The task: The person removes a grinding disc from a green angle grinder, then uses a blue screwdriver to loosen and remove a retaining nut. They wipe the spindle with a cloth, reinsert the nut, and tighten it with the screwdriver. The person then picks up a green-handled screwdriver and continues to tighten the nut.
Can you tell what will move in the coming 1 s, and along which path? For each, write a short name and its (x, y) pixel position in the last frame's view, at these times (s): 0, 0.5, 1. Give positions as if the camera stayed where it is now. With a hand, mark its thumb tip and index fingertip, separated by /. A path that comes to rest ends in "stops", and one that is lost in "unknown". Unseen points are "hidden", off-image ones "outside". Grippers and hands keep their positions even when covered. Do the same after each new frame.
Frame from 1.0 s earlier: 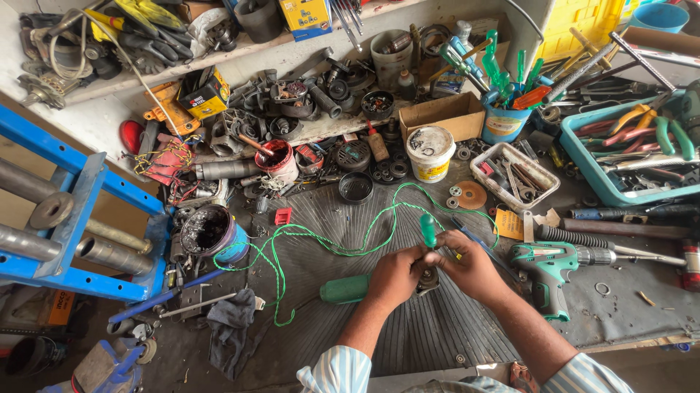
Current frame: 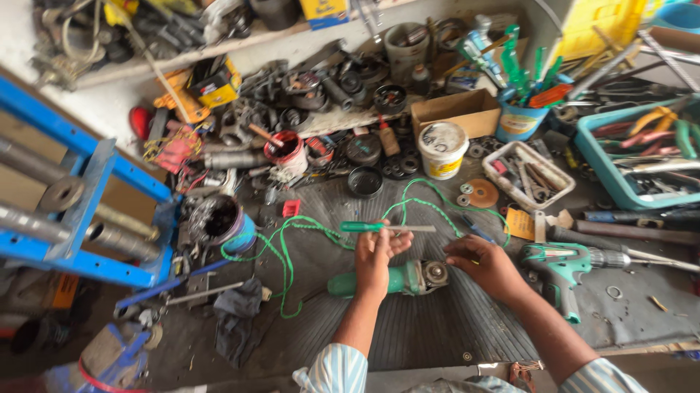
green-handled screwdriver: (383, 227) (325, 254) (319, 257)
left hand: (388, 216)/(394, 208) (325, 244)/(328, 231) (319, 243)/(325, 231)
right hand: (444, 258)/(443, 248) (423, 252)/(423, 250) (347, 185)/(350, 177)

